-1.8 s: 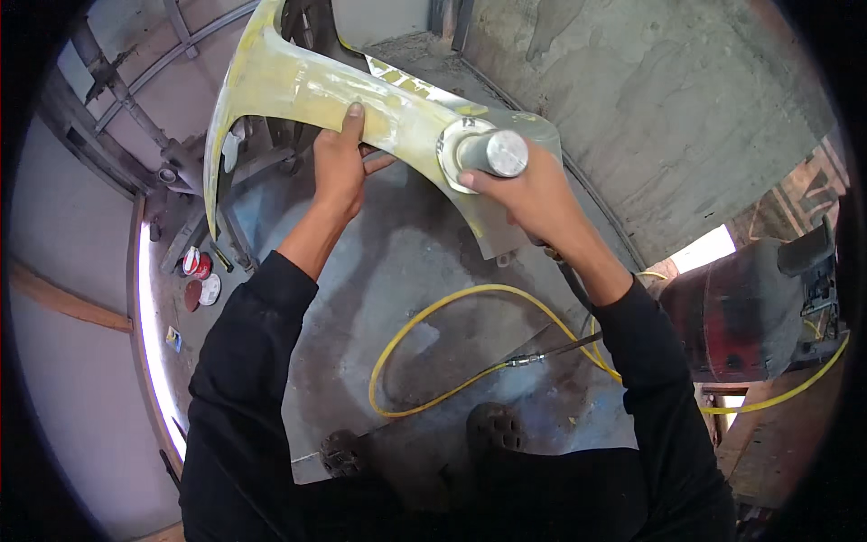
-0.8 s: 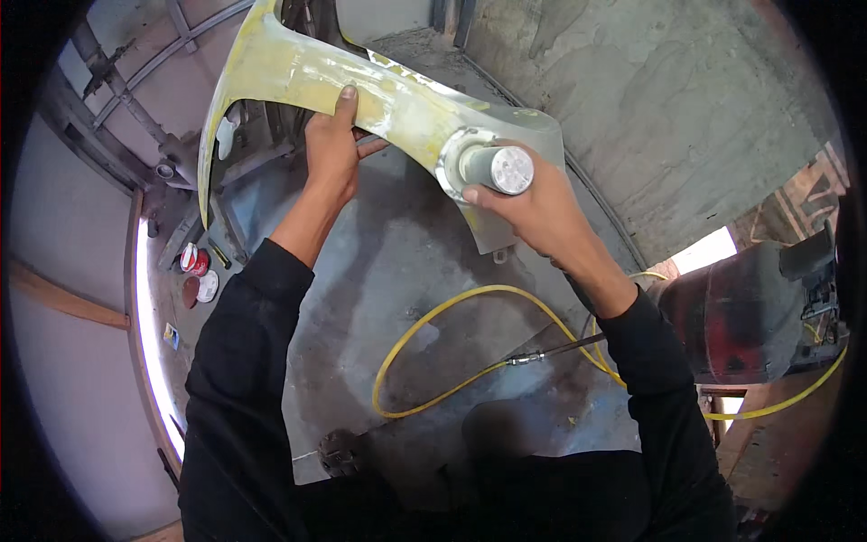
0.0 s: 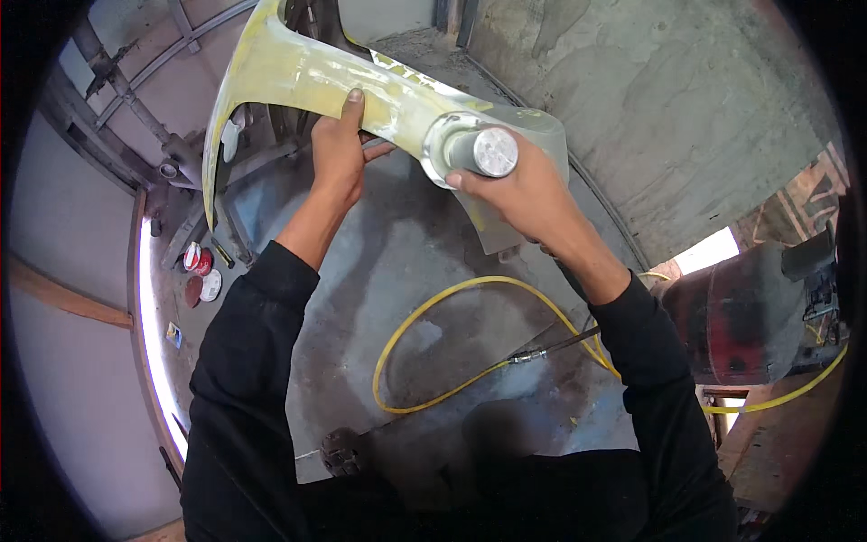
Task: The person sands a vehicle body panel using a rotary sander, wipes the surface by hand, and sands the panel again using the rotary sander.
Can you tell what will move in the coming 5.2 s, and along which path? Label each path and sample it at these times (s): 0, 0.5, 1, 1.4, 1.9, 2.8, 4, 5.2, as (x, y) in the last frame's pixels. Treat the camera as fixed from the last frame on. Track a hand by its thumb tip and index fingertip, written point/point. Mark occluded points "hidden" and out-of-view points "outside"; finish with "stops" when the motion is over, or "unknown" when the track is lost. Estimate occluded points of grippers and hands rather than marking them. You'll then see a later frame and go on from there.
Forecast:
yellow and grey vehicle body panel: (374, 96) (378, 95) (381, 97) (381, 92) (372, 89) (373, 78) (368, 96) (366, 97)
rotary sander: (471, 150) (480, 155) (478, 150) (480, 146) (522, 100) (476, 182) (469, 181) (463, 173)
left hand: (358, 89)/(370, 96) (362, 89)/(374, 97) (361, 91)/(372, 97) (365, 87)/(377, 92) (378, 91)/(370, 90) (397, 131)/(386, 107) (405, 148)/(394, 125) (374, 132)/(389, 126)
right hand: (454, 181)/(474, 147) (460, 184)/(482, 149) (461, 177)/(479, 143) (463, 173)/(481, 144) (504, 111)/(507, 114) (450, 213)/(472, 163) (448, 213)/(469, 170) (443, 208)/(465, 167)

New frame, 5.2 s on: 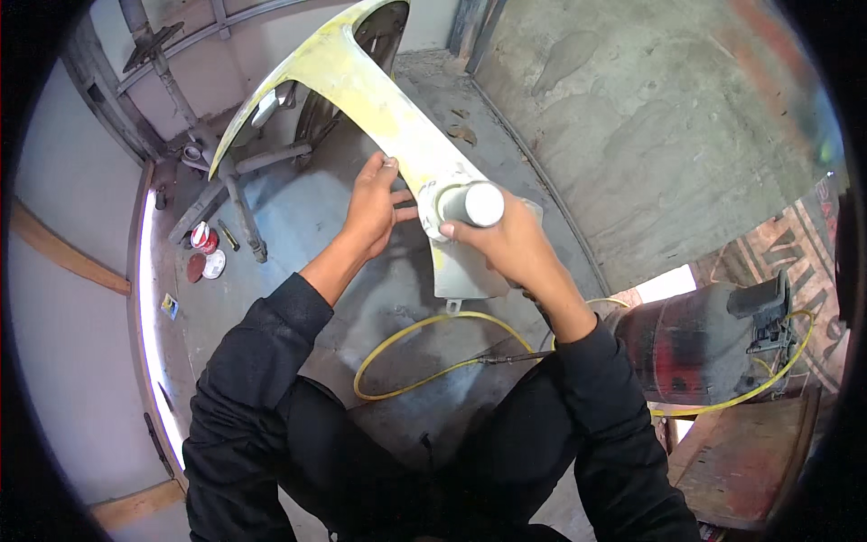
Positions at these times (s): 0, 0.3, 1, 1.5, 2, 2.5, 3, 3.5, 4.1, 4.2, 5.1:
rotary sander: (465, 205) (462, 192) (472, 194) (466, 188) (470, 189) (468, 204) (479, 192) (474, 179) (467, 197) (466, 195) (471, 187)
right hand: (447, 229)/(466, 199) (444, 222)/(462, 193) (450, 215)/(466, 195) (450, 216)/(468, 190) (452, 214)/(471, 192) (448, 219)/(465, 199) (460, 214)/(476, 195) (454, 208)/(469, 191) (449, 220)/(465, 192) (448, 217)/(465, 190) (452, 210)/(469, 191)

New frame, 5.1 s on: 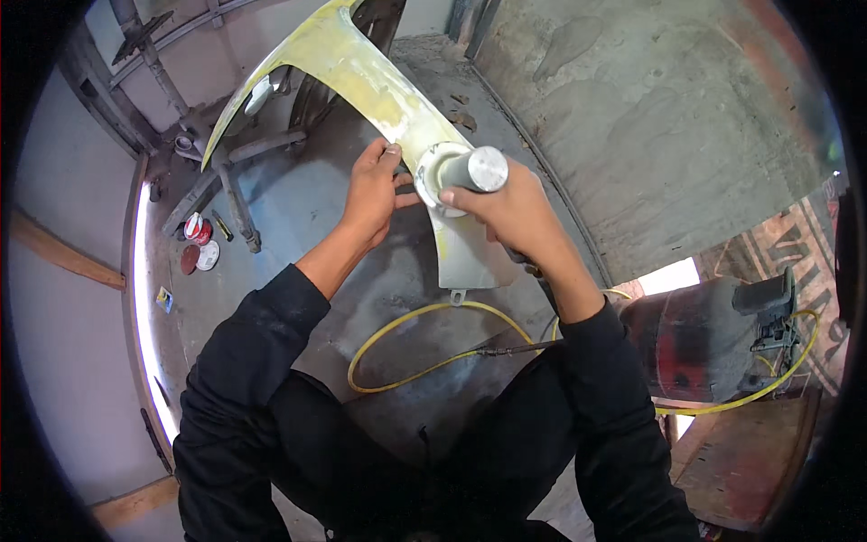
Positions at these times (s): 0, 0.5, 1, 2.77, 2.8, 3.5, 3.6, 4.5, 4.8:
yellow and grey vehicle body panel: (398, 108) (392, 106) (389, 109) (392, 109) (391, 109) (396, 114) (398, 117) (392, 124) (394, 126)
rotary sander: (466, 172) (466, 177) (470, 184) (462, 178) (463, 185) (488, 165) (502, 159) (510, 163) (506, 165)
left hand: (395, 145)/(408, 142) (391, 141)/(404, 139) (392, 144)/(402, 141) (391, 145)/(404, 142) (389, 144)/(402, 141) (393, 145)/(402, 142) (410, 147)/(397, 137) (415, 148)/(387, 142) (440, 172)/(389, 141)
right hand: (446, 197)/(464, 177) (449, 207)/(463, 180) (452, 209)/(468, 184) (443, 203)/(460, 184) (445, 209)/(462, 188) (470, 187)/(484, 178) (481, 175)/(491, 172) stops

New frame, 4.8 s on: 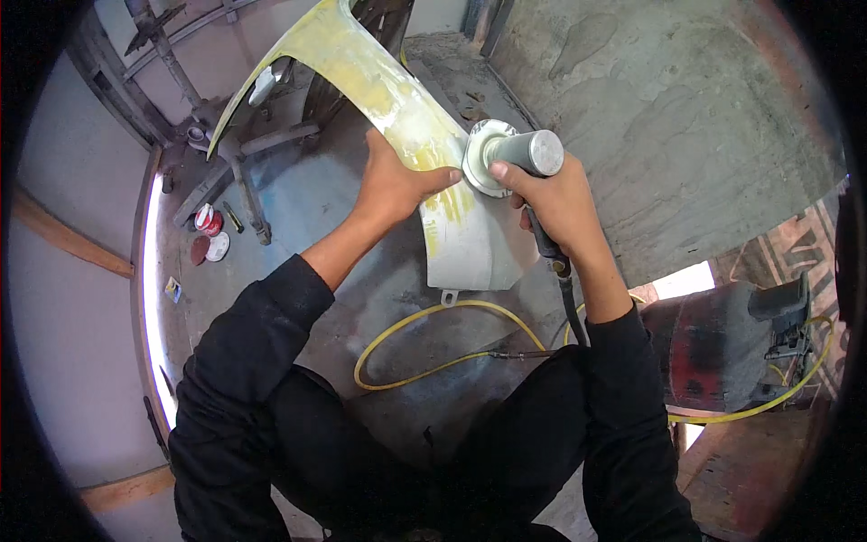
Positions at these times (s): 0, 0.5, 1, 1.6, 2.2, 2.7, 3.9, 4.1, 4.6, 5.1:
yellow and grey vehicle body panel: (404, 115) (395, 108) (401, 92) (396, 80) (409, 79) (415, 89) stops
rotary sander: (518, 154) (497, 170) (500, 174) (509, 170) (530, 160) (513, 172) (514, 159) (514, 160) (514, 159) (522, 162)
left hand: (450, 163)/(399, 132) (393, 89)/(398, 98) (392, 73)/(391, 75) (408, 56)/(400, 56) (434, 76)/(420, 68) (420, 71)/(410, 67) stops
right hand: (495, 168)/(506, 168) (476, 190)/(490, 177) (477, 197)/(498, 173) (490, 196)/(508, 166) (511, 169)/(522, 163) (494, 176)/(510, 171) (493, 173)/(502, 164) (494, 172)/(504, 166) (492, 171)/(503, 167) (502, 171)/(512, 172)

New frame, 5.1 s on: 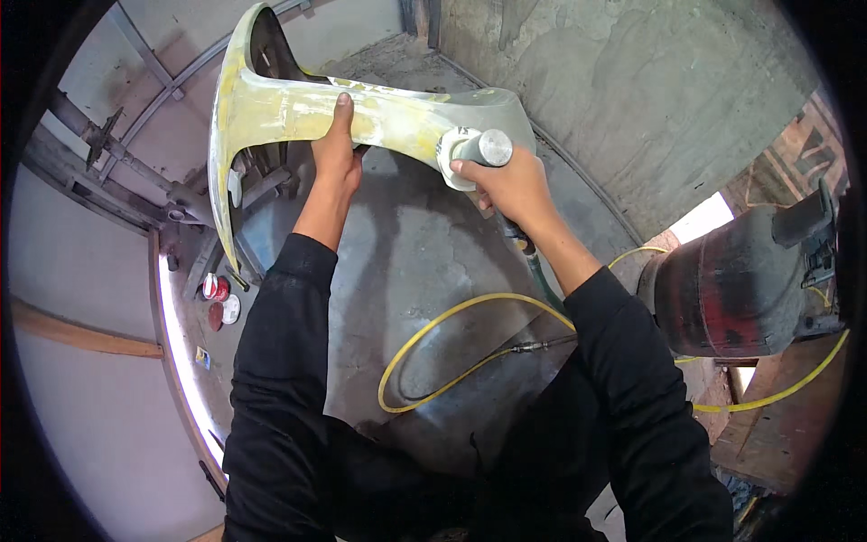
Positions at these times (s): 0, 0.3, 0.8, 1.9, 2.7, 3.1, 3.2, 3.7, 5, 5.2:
rotary sander: (477, 152) (468, 153) (469, 151) (460, 152) (466, 144) (463, 145) (461, 144) (451, 134) (462, 137) (445, 132)
right hand: (456, 169)/(471, 165) (448, 170)/(462, 168) (448, 170)/(462, 166) (445, 172)/(459, 157) (447, 164)/(463, 148) (446, 163)/(460, 145) (445, 163)/(460, 145) (433, 153)/(449, 137) (447, 158)/(463, 141) (432, 152)/(449, 134)

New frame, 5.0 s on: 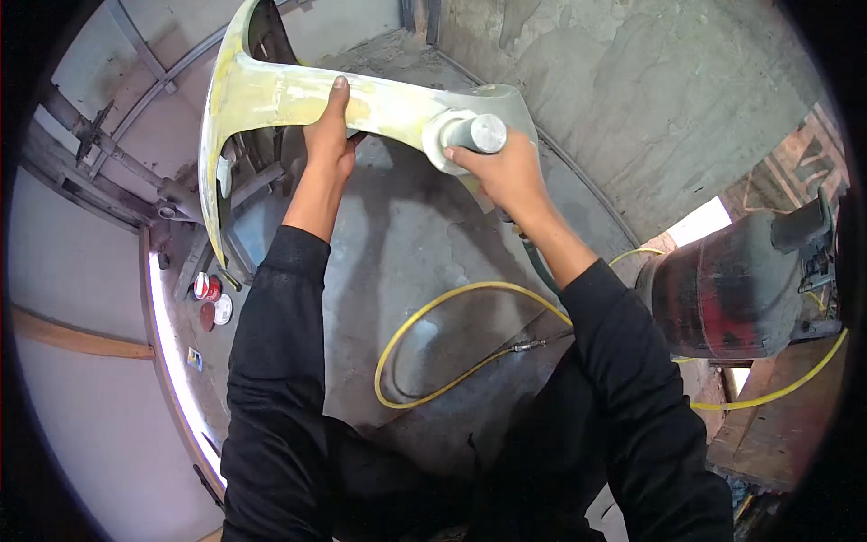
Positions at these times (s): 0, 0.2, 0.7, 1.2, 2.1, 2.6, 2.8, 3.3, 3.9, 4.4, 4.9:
rotary sander: (467, 135) (450, 130) (454, 130) (465, 136) (459, 145) (450, 140) (465, 148) (469, 148) (460, 140) (444, 140) (477, 152)
right hand: (452, 157)/(467, 140) (437, 150)/(453, 132) (437, 152)/(455, 134) (447, 155)/(463, 138) (445, 163)/(464, 143) (437, 160)/(455, 138) (448, 168)/(466, 147) (452, 168)/(471, 148) (442, 159)/(462, 139) (432, 162)/(453, 142) (460, 170)/(478, 152)

